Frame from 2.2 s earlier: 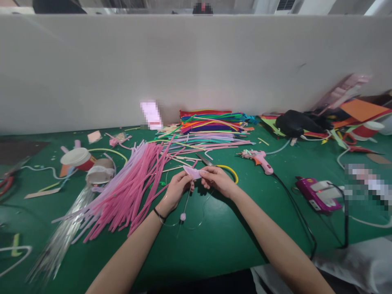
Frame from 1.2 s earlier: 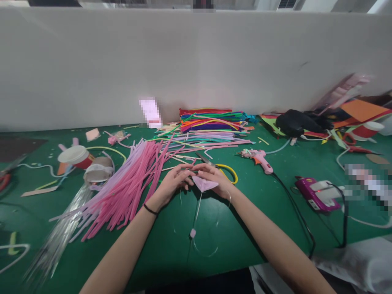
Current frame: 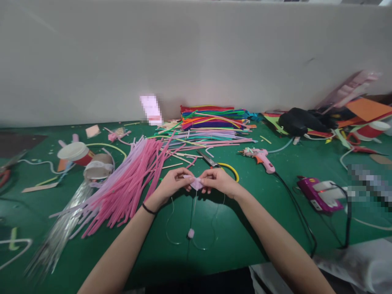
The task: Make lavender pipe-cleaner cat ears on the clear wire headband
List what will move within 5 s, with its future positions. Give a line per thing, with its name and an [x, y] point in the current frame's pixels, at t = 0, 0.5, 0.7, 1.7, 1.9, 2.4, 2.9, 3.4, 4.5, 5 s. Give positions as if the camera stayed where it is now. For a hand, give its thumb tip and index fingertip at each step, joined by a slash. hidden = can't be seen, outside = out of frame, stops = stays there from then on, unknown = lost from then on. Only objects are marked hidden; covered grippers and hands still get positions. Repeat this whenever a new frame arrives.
clear wire frame with lavender cat ear: [197, 185] [195, 184] [195, 184] [191, 184] [192, 183] [194, 177] [189, 177] stops
left hand: [195, 179]/[193, 178] [195, 179]/[193, 179] [194, 179]/[192, 179] [194, 181]/[192, 182] [193, 176]/[192, 182] [190, 173]/[190, 175] [169, 166]/[173, 159] [140, 162]/[135, 159] [129, 164]/[126, 163] [132, 162]/[128, 161]
right hand: [199, 181]/[199, 184] [197, 182]/[197, 181] [196, 181]/[197, 181] [194, 182]/[196, 183] [194, 179]/[195, 182] [201, 171]/[201, 175] [206, 173]/[202, 170] [202, 174]/[200, 173] stops

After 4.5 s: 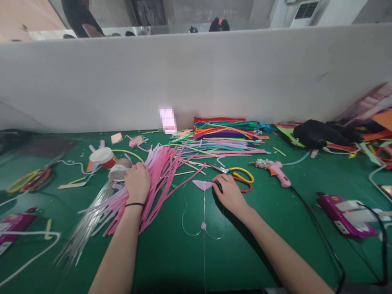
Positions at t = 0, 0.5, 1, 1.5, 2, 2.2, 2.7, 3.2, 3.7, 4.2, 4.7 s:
clear wire frame with lavender cat ear: [203, 185] [203, 185] [203, 185] [203, 185] [203, 185] [204, 182] [211, 180] [214, 182] [209, 185] stops
lavender pipe cleaner: hidden hidden [153, 182] [226, 172] [246, 178] [246, 176] [250, 171] [257, 173] [249, 176] [238, 169] [231, 164]
left hand: [147, 168]/[144, 167] [150, 167]/[146, 166] [181, 174]/[183, 168] [200, 186]/[198, 182] [205, 198]/[200, 203] [203, 194]/[200, 201] [210, 190]/[208, 197] [199, 184]/[202, 177] [204, 188]/[207, 184] [203, 192]/[208, 190] [202, 191]/[207, 190]
right hand: [215, 183]/[212, 183] [215, 185]/[211, 184] [211, 182]/[210, 174] [254, 161]/[248, 165] [275, 159]/[268, 167] [275, 156]/[271, 166] [279, 156]/[271, 165] [278, 158]/[267, 165] [269, 158]/[261, 166] [247, 160]/[244, 164] [219, 180]/[217, 179]

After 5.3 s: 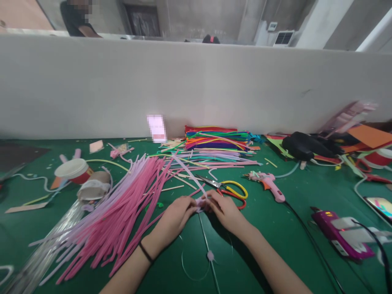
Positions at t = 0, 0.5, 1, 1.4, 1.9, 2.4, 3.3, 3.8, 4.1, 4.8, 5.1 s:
clear wire frame with lavender cat ear: [200, 204] [196, 205] [195, 203] [193, 207] [192, 206] [191, 207] [187, 201] stops
lavender pipe cleaner: [195, 180] [199, 176] [212, 192] [202, 171] [200, 169] [213, 197] [227, 239] [222, 212] [223, 213] [216, 191] [211, 185]
left hand: [196, 209]/[197, 209] [195, 206]/[194, 204] [192, 203]/[194, 203] [192, 204]/[194, 202] [191, 208]/[194, 201] [186, 203]/[190, 199] [178, 195]/[180, 196] [182, 198]/[183, 199] [186, 197]/[186, 193] [185, 207]/[186, 207] [188, 206]/[190, 207]
right hand: [207, 201]/[202, 202] [200, 212]/[197, 202] [200, 207]/[194, 209] [196, 211]/[193, 206] [197, 209]/[195, 206] [195, 213]/[193, 213] [193, 214]/[187, 213] [194, 210]/[189, 210] [194, 208]/[190, 210] [193, 206]/[188, 206] [193, 206]/[188, 205]

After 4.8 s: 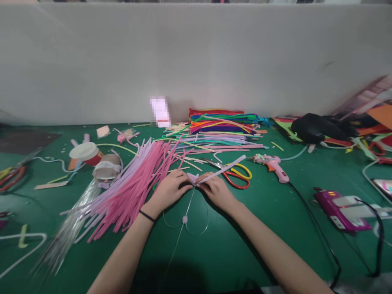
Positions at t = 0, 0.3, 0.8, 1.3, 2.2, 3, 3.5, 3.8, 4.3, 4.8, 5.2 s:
clear wire frame with lavender cat ear: [194, 179] [195, 180] [196, 179] [196, 179] [199, 183] [199, 171] [199, 167] [203, 166] [199, 171] [201, 174] [202, 176]
lavender pipe cleaner: [220, 171] [215, 166] [207, 164] [198, 157] [180, 168] [176, 171] stops
left hand: [191, 185]/[192, 186] [193, 185]/[195, 186] [194, 184]/[195, 185] [194, 182]/[196, 184] [198, 179]/[198, 179] [191, 176]/[189, 178] [188, 174]/[184, 177] [189, 174]/[185, 178] [194, 176]/[191, 178] [193, 176]/[191, 176] [191, 173]/[189, 161]
right hand: [199, 185]/[194, 185] [199, 185]/[194, 183] [200, 183]/[195, 182] [198, 185]/[194, 184] [199, 185]/[198, 186] [209, 180]/[209, 181] [212, 177]/[214, 177] [212, 177]/[214, 178] [204, 185]/[199, 175] [204, 185]/[200, 170] [205, 183]/[200, 170]

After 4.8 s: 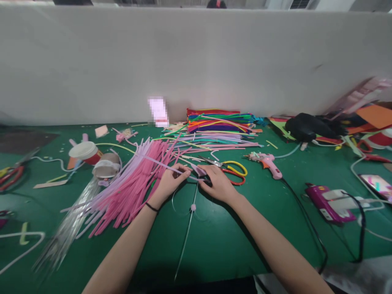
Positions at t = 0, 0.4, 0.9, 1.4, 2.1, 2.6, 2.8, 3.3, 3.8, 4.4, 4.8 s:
clear wire frame with lavender cat ear: [198, 171] [199, 173] [201, 171] [212, 162] [199, 171] [197, 173] [195, 171] [194, 170] [193, 171] [192, 168] [189, 171]
lavender pipe cleaner: [173, 169] [173, 169] [178, 166] [187, 157] [185, 164] [184, 156] [179, 157] [175, 156] [171, 156] [157, 154] [149, 161]
left hand: [190, 173]/[189, 173] [188, 170]/[186, 159] [155, 155]/[182, 154] [199, 181]/[201, 176] [196, 174]/[194, 182] [197, 176]/[192, 183] [192, 174]/[192, 178] [191, 172]/[190, 177] [194, 175]/[194, 177] [194, 174]/[193, 177] [194, 175]/[193, 180]
right hand: [201, 182]/[197, 167] [202, 180]/[197, 167] [203, 176]/[202, 167] [216, 167]/[217, 163] [207, 171]/[201, 179] [201, 177]/[198, 188] [202, 176]/[194, 185] [203, 175]/[195, 182] [202, 182]/[198, 185] [205, 176]/[202, 175] [202, 182]/[199, 179]

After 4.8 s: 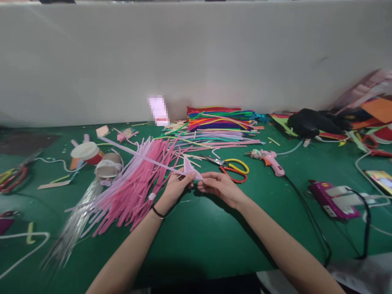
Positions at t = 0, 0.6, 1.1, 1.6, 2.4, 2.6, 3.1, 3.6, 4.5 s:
lavender pipe cleaner: [150, 160] [155, 162] [155, 161] [151, 164] [135, 179] [144, 170] [149, 162] [159, 159] [156, 160]
left hand: [196, 173]/[194, 178] [195, 173]/[193, 181] [195, 173]/[193, 182] [196, 173]/[193, 181] [197, 175]/[196, 185] [197, 177]/[197, 183] [201, 179]/[199, 185] [199, 176]/[197, 190] [196, 170]/[197, 191]
right hand: [203, 180]/[201, 178] [206, 178]/[203, 176] [205, 177]/[201, 179] [205, 176]/[203, 178] [204, 176]/[201, 179] [204, 178]/[201, 179] [201, 181]/[200, 183] [200, 181]/[201, 185] [200, 183]/[203, 187]

